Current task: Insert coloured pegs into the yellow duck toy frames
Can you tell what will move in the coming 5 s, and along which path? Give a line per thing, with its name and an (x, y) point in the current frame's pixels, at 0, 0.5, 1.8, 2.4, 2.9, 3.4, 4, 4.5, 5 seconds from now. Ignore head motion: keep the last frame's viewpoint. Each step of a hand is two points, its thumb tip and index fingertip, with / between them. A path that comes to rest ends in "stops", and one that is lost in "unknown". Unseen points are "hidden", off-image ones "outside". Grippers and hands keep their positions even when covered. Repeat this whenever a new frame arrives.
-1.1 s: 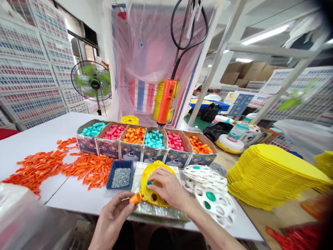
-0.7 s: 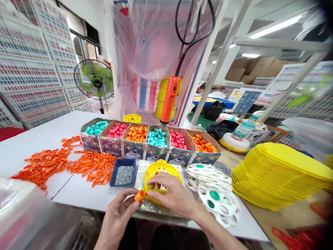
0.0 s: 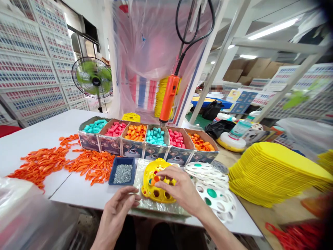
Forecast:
orange peg: (157, 180) (158, 190) stops
pink-red peg: hidden hidden hidden hidden hidden hidden (133, 143) (171, 190) (168, 192)
teal peg: hidden hidden hidden hidden hidden hidden (113, 141) (140, 190) (144, 201)
left hand: (135, 197)/(137, 191) (133, 200)/(134, 197) (145, 196)/(144, 186) (102, 146)/(105, 142) (99, 129)/(99, 125) (96, 126)/(95, 125) (112, 140)/(116, 136) (139, 191)/(142, 185) (145, 204)/(148, 197)
right hand: (153, 187)/(153, 181) (159, 194)/(154, 189) (159, 192)/(155, 190) (126, 141)/(122, 140) (111, 133)/(108, 130) (111, 128)/(109, 126) (133, 146)/(129, 141) (172, 194)/(166, 188) (169, 195)/(168, 192)

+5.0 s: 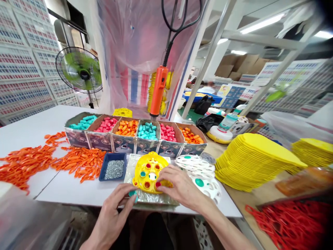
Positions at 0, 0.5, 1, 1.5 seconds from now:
teal peg: (133, 194) (136, 197) (140, 198) (165, 174)
left hand: (134, 197)/(138, 190) (138, 201)/(141, 191) (141, 203)/(138, 187) (149, 209)/(144, 190)
right hand: (158, 187)/(157, 185) (158, 186)/(156, 184) (152, 193)/(150, 189) (165, 181)/(161, 173)

